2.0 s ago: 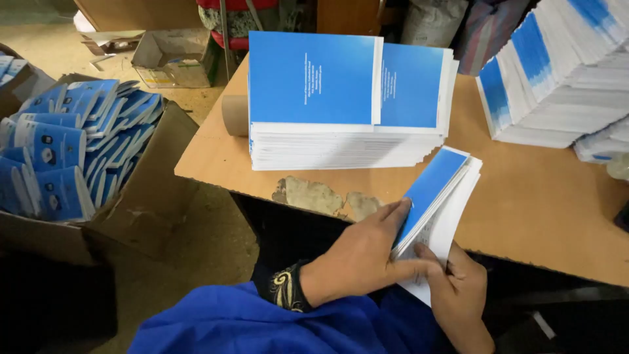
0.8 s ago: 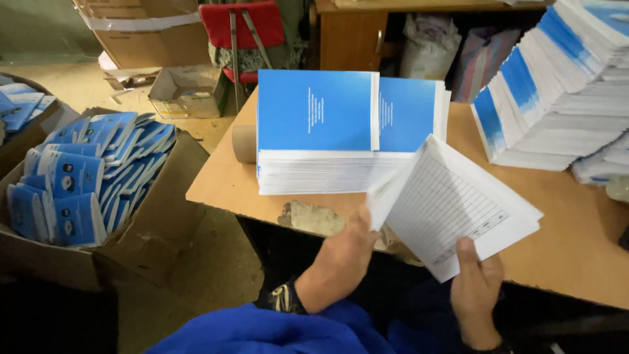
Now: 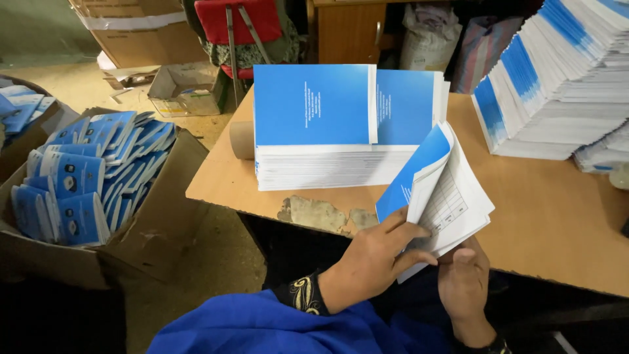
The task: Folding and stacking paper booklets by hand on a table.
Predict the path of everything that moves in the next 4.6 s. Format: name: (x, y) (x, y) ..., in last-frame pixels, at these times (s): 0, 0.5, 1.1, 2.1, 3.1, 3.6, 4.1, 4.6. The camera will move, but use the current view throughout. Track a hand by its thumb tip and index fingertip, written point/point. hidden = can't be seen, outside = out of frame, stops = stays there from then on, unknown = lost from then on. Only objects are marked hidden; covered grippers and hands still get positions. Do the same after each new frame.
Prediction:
blue-covered paper booklet: (432, 197) (434, 199) (436, 194) (453, 218) (417, 53) (379, 107) (383, 104) (383, 104)
blue-covered paper booklet: outside outside outside outside outside outside (622, 16) (597, 103)
left hand: (434, 261)/(423, 234) (385, 220)/(404, 195) (365, 225)/(365, 221) (405, 212)/(415, 191) (325, 212)/(336, 201) (331, 213)/(345, 197) (327, 208)/(343, 200) (365, 216)/(373, 196)
right hand: (470, 250)/(438, 230) (436, 230)/(446, 220) (465, 229)/(474, 222) (485, 214)/(459, 204) outside (435, 71)/(461, 85) (593, 67)/outside (607, 198)/(613, 195)

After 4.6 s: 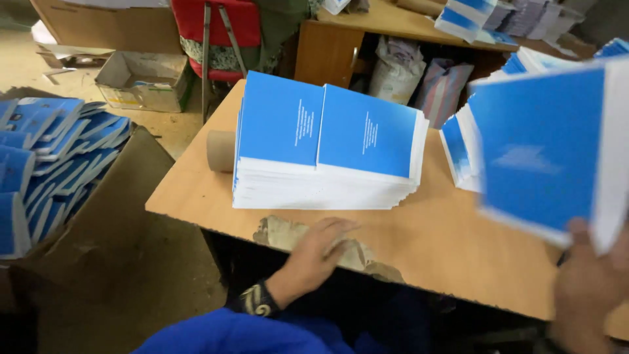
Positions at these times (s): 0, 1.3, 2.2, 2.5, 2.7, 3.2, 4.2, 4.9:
blue-covered paper booklet: (550, 152) (399, 237) (417, 226) (410, 226) (409, 228) (413, 227) (417, 223) (423, 228)
left hand: (347, 241)/(356, 221) (333, 243)/(333, 229) (349, 262)/(348, 218) (391, 289)/(394, 255) (404, 297)/(390, 259) (400, 296)/(390, 262) (345, 255)/(348, 229) (336, 270)/(340, 249)
right hand: (551, 235)/(556, 232) (456, 271)/(456, 278) (422, 259)/(423, 243) (426, 280)/(398, 268) (424, 282)/(392, 251) (426, 281)/(393, 245) (413, 260)/(418, 257) (434, 260)/(437, 251)

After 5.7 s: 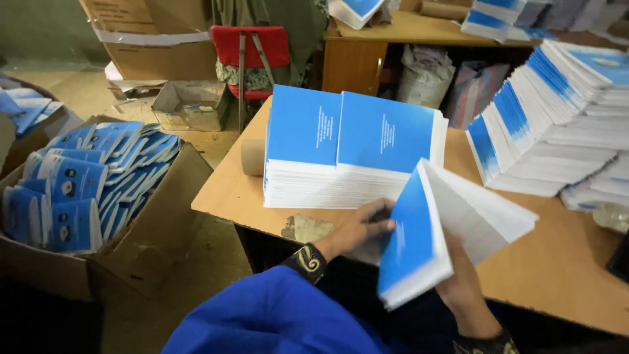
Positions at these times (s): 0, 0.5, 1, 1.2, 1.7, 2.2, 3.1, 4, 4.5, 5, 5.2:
blue-covered paper booklet: (437, 231) (434, 241) (363, 144) (342, 116) (331, 114) (327, 123) stops
blue-covered paper booklet: (598, 62) (598, 62) (598, 62) (598, 62) (598, 62) (598, 62) (577, 117) (416, 250) (421, 208) (429, 214) (419, 210)
left hand: (395, 224)/(401, 215) (384, 249)/(382, 240) (265, 205)/(252, 187) (279, 221)/(276, 198) (307, 228)/(309, 207) (317, 235)/(323, 213) (379, 239)/(389, 222) (406, 268)/(399, 230) (338, 217)/(337, 199) (358, 241)/(343, 196) (359, 237)/(359, 205)
right hand: (439, 243)/(416, 222) (479, 212)/(471, 227) unknown

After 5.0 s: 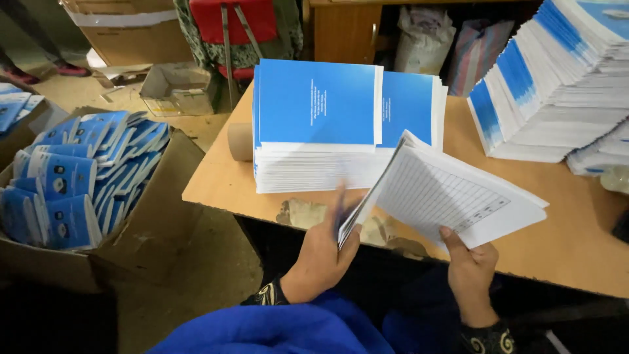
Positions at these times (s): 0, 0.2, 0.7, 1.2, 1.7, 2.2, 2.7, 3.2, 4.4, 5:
blue-covered paper booklet: (432, 197) (421, 193) (410, 191) (410, 196) (412, 188) (432, 191) (445, 194) (449, 210) (406, 58) (386, 106)
left hand: (358, 229)/(340, 182) (359, 225)/(357, 191) (416, 262)/(399, 220) (397, 256)/(403, 218) (346, 217)/(329, 192) (366, 236)/(370, 221) (363, 187)/(376, 168) (409, 198)/(418, 183) (333, 216)/(333, 190) (328, 205)/(336, 196)
right hand: (445, 229)/(451, 217) (428, 233)/(429, 215) (439, 250)/(403, 232) (403, 260)/(405, 235) (465, 233)/(477, 218) (473, 232)/(476, 221) (518, 260)/(516, 268) (473, 214)/(427, 186) (493, 8)/(488, 22) (536, 11)/outside

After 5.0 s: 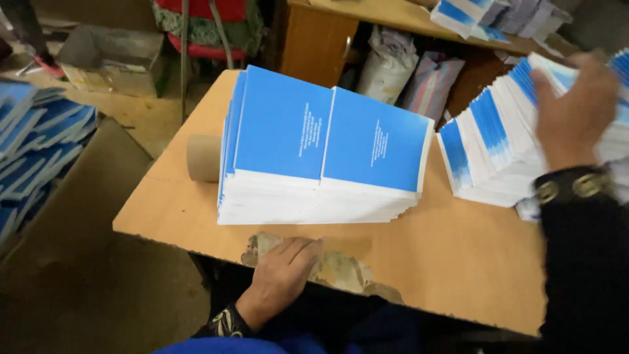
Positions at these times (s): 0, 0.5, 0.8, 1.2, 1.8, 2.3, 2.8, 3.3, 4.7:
blue-covered paper booklet: (575, 81) (580, 102) (515, 202) (396, 278) (419, 278) (393, 252) (409, 233) (407, 244) (408, 245)
left hand: (314, 253)/(324, 242) (315, 258)/(320, 249) (379, 275)/(381, 241) (380, 275)/(373, 229) (429, 341)/(403, 285) (338, 271)/(345, 238) (357, 291)/(352, 265) outside/(427, 313) (345, 305)/(342, 283)
right hand: (531, 74)/(570, 66) (587, 144)/(592, 163) (575, 280)/(576, 281) (449, 336)/(433, 307) (435, 337)/(433, 325) (482, 305)/(483, 286) (448, 290)/(452, 282) (453, 319)/(416, 292) (444, 289)/(450, 276)

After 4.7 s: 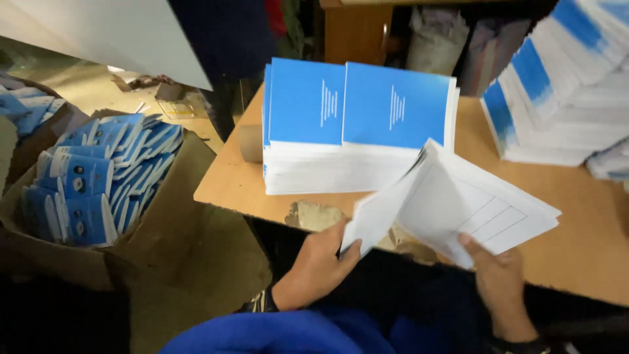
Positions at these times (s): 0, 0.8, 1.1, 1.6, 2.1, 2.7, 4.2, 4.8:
blue-covered paper booklet: (437, 205) (433, 216) (459, 232) (419, 228) (390, 19) (321, 98) stops
blue-covered paper booklet: (612, 16) (612, 16) (612, 16) hidden hidden hidden (526, 166) (409, 226)
left hand: (355, 241)/(353, 225) (400, 196)/(413, 185) (405, 221)/(404, 218) (387, 238)/(382, 232) (293, 211)/(290, 190) (320, 219)/(317, 191) (386, 223)/(380, 186) (375, 222)/(363, 182)
right hand: (466, 236)/(474, 225) (458, 222)/(420, 194) (504, 200)/(456, 195) (453, 192)/(499, 203) (483, 6)/outside (371, 71)/(381, 80) (553, 223)/(558, 234) (450, 265)/(433, 250)

